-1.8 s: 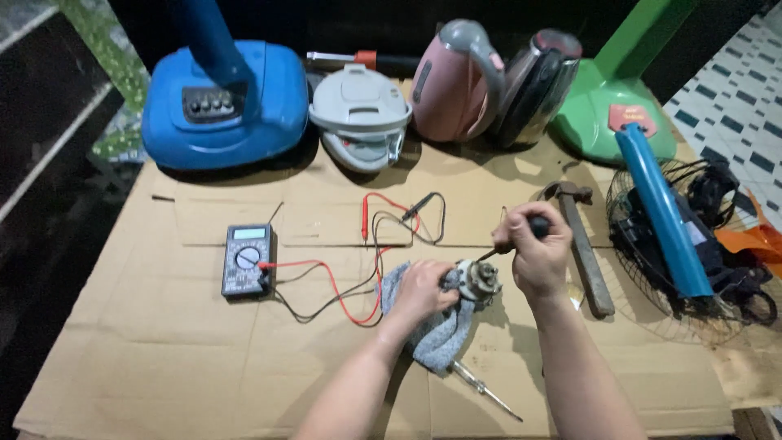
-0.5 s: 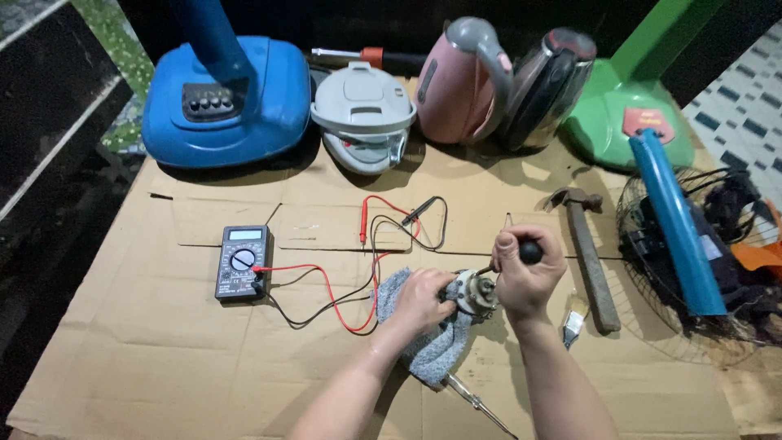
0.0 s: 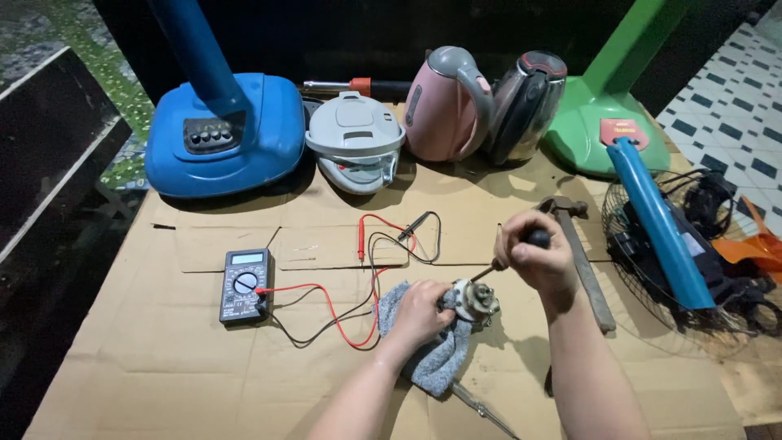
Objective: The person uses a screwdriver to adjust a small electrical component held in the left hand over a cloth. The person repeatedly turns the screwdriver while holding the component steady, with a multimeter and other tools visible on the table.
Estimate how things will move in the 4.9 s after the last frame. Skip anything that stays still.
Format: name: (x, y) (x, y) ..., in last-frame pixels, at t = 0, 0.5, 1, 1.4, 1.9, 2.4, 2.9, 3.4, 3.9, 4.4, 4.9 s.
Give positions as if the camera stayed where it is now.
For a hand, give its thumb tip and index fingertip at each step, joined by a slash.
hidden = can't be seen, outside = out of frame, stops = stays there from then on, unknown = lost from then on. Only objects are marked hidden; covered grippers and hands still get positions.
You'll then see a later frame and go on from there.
black-handled screwdriver: (510, 257) (508, 259) (504, 255) (504, 255) (501, 243) (495, 250) (504, 257) (500, 273) (513, 282) (511, 264) (505, 264)
right hand: (508, 251)/(503, 229) (510, 225)/(515, 228) (500, 241)/(506, 230) (506, 224)/(509, 227) (503, 225)/(507, 231) (484, 217)/(490, 216) (494, 239)/(509, 206) (496, 261)/(498, 271) (495, 285)/(486, 267) (520, 234)/(513, 244) (519, 236)/(512, 252)

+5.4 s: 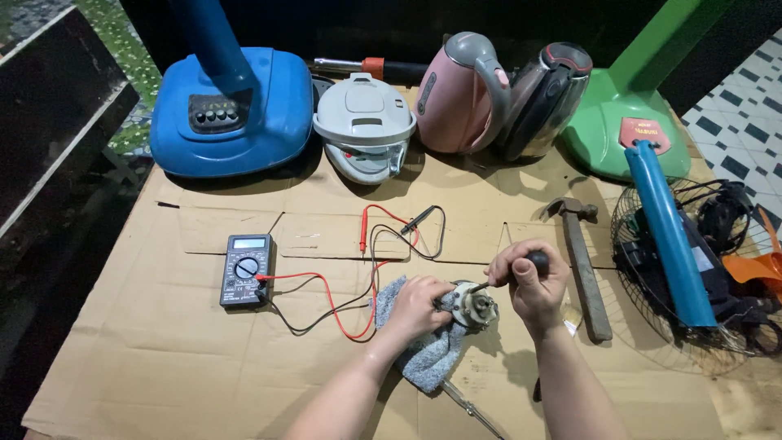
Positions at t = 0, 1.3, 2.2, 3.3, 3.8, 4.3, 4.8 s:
black-handled screwdriver: (510, 276) (510, 272) (504, 291) (549, 317) (530, 327) (522, 308) (497, 294)
right hand: (521, 259)/(514, 259) (499, 261)/(503, 249) (482, 268)/(482, 265) (536, 313)/(536, 309) (511, 331)/(515, 338) (503, 295)/(507, 310) (462, 293)/(476, 300)

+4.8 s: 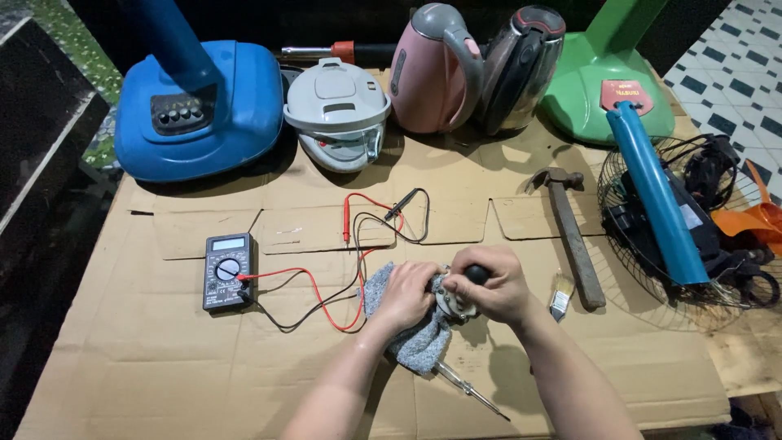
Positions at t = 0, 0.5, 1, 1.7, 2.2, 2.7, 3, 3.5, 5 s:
black-handled screwdriver: (473, 277) (485, 276) (474, 286) (500, 268) (501, 279) (523, 287) (514, 299) (516, 300) (522, 296)
small metal fan motor: (452, 299) (456, 298) (450, 302) (444, 278) (450, 288) stops
left hand: (431, 296)/(441, 275) (431, 301)/(438, 279) (428, 303)/(436, 284) (417, 285)/(426, 262) (419, 293)/(430, 272) stops
right hand: (437, 279)/(453, 285) (452, 273)/(467, 281) (440, 284)/(453, 291) (501, 229)/(504, 247) (479, 287)/(479, 286) (535, 261)/(539, 265) (528, 261)/(529, 266) (523, 300)/(547, 245) (526, 273)/(528, 274)

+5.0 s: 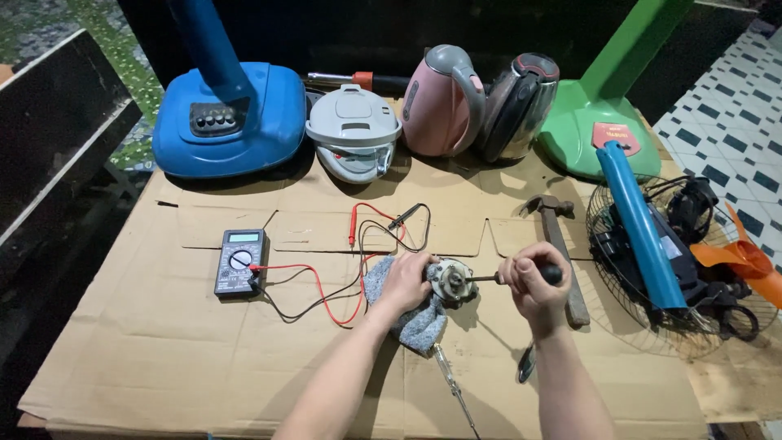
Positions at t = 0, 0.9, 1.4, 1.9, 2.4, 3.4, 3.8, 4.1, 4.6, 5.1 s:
black-handled screwdriver: (513, 277) (486, 264) (472, 262) (465, 280) (490, 244) (497, 261) (497, 267) (495, 267) (463, 253) (499, 261)
right hand: (517, 257)/(519, 259) (463, 247)/(467, 257) (445, 271)/(454, 275) (438, 271)/(445, 269) (475, 223)/(493, 201) (513, 235)/(510, 253) (515, 248)/(510, 265) (501, 246)/(497, 263) (439, 252)/(446, 257) (513, 231)/(507, 237)

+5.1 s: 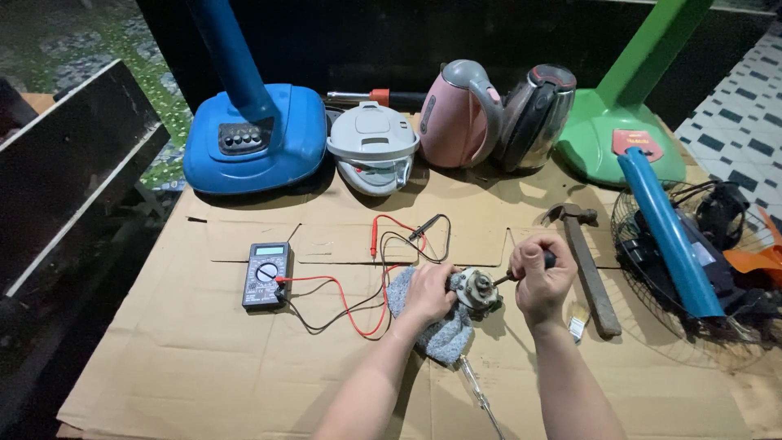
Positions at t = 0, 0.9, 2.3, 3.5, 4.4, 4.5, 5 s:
black-handled screwdriver: (520, 271) (519, 267) (529, 262) (538, 290) (541, 291) (538, 294) (529, 291)
right hand: (534, 241)/(527, 247) (520, 234)/(519, 245) (539, 221)/(547, 221) (552, 260)/(548, 267) (557, 261)/(550, 270) (553, 265)/(546, 274) (528, 262)/(525, 274)

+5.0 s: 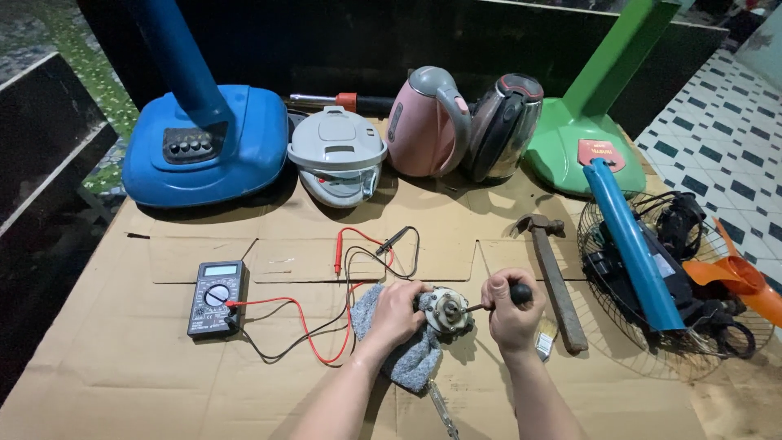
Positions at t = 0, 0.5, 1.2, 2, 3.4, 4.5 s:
black-handled screwdriver: (497, 302) (487, 298) (495, 301) (482, 299) (481, 277) (479, 276)
right hand: (496, 272)/(493, 284) (479, 269)/(479, 281) (492, 270)/(491, 283) (471, 267)/(471, 280) (460, 282)/(473, 245) (473, 278)/(467, 249)

